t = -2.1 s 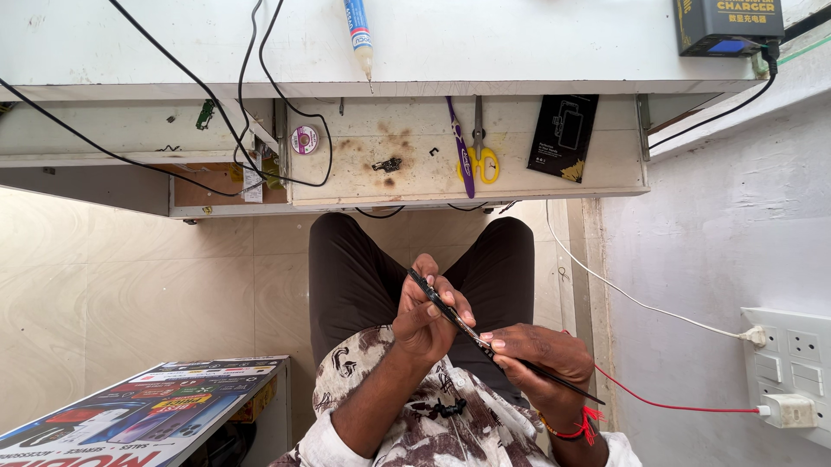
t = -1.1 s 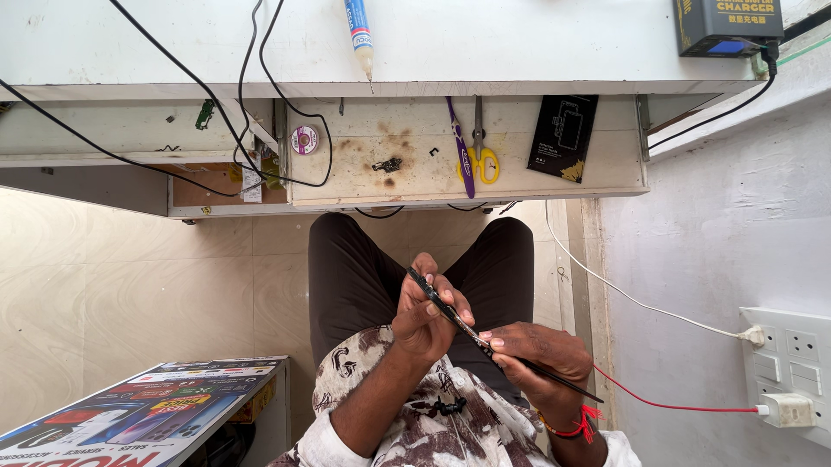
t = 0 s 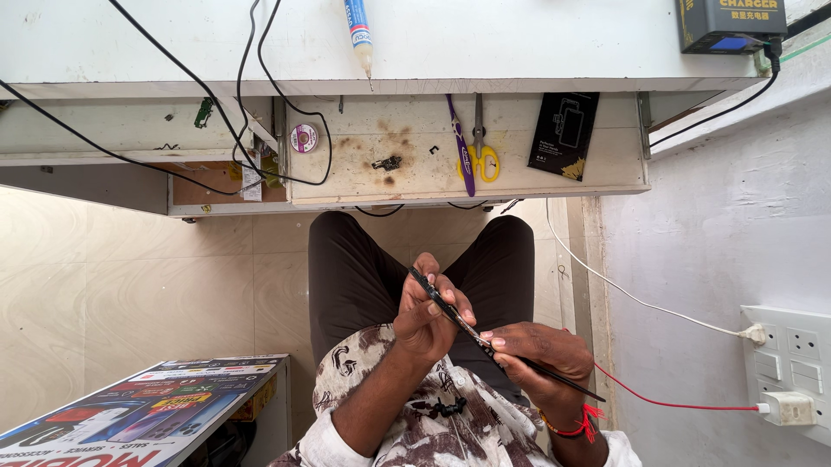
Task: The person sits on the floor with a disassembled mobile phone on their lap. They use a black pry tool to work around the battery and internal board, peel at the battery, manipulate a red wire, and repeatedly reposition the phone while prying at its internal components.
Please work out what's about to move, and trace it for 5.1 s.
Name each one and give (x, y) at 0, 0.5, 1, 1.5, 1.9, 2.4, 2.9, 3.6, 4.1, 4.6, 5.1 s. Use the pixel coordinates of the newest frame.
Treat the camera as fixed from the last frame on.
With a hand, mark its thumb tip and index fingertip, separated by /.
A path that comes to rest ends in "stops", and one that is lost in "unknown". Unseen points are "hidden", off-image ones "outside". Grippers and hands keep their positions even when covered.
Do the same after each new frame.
disassembled mobile phone: hidden (452, 315) (452, 314) (451, 312) (451, 313) (452, 314) (452, 315) (453, 315) (457, 314) (459, 316) (469, 313)
black tweezers-like pry tool: (548, 372) (548, 373) (547, 372) (547, 370) (547, 371) (548, 374) (548, 375) (549, 374) (551, 375) (553, 380) (610, 341)
right hand: (499, 356)/(497, 342) (500, 357)/(497, 343) (500, 355)/(498, 342) (499, 355)/(496, 341) (498, 356)/(496, 342) (499, 358)/(497, 343) (499, 359)/(497, 345) (501, 358)/(498, 343) (503, 356)/(501, 342) (509, 362)/(506, 346) (552, 318)/(574, 289)

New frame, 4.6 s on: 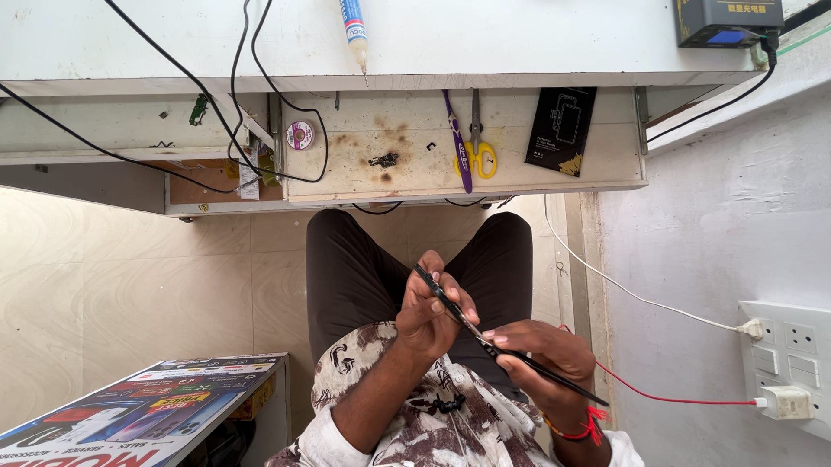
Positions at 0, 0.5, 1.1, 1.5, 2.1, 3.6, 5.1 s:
disassembled mobile phone: (457, 313) (468, 309) (470, 311) (467, 319) (466, 326) (472, 333) (476, 333)
black tweezers-like pry tool: (552, 375) (608, 336) (568, 332) (555, 331) (536, 334) (546, 339) (548, 338)
left hand: (438, 303)/(431, 276) (444, 290)/(437, 263) (446, 290)/(436, 269) (441, 300)/(436, 273) (439, 309)/(435, 283) (451, 317)/(448, 288) (454, 312)/(450, 288)
right hand: (507, 358)/(504, 341) (551, 314)/(572, 284) (578, 323)/(553, 292) (565, 334)/(523, 313) (523, 334)/(514, 332) (529, 341)/(522, 340) (533, 340)/(524, 336)

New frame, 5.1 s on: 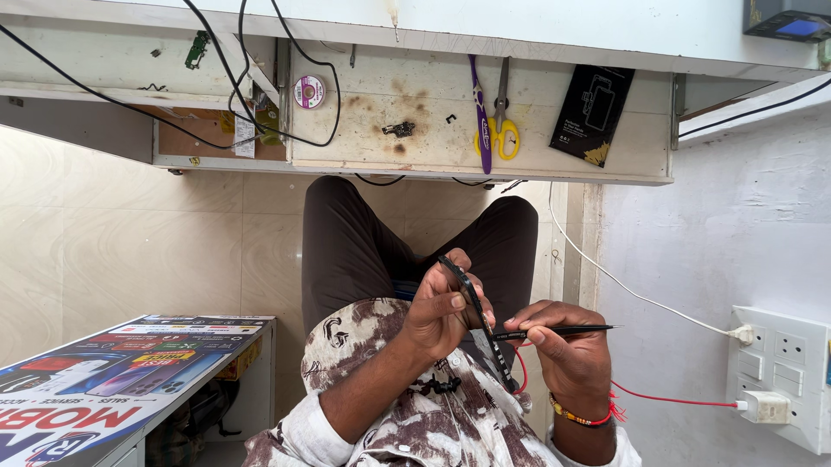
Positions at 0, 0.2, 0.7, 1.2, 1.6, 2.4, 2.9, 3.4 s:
disassembled mobile phone: (479, 320) (479, 320) (477, 320) (476, 321) (475, 322) (477, 319) (475, 301) (537, 266)
black tweezers-like pry tool: (552, 332) (551, 331) (548, 330) (545, 330) (543, 330) (562, 323) (543, 337) (586, 304)
left hand: (459, 298)/(455, 271) (459, 297)/(454, 272) (456, 297)/(452, 272) (455, 296)/(451, 269) (452, 298)/(451, 272) (454, 294)/(454, 266) (456, 275)/(456, 249) (485, 225)/(529, 208)
right hand: (536, 333)/(527, 327) (535, 332)/(527, 327) (533, 332)/(524, 327) (530, 330)/(522, 326) (529, 335)/(521, 328) (564, 322)/(542, 318) (512, 328)/(497, 295) (549, 296)/(544, 266)

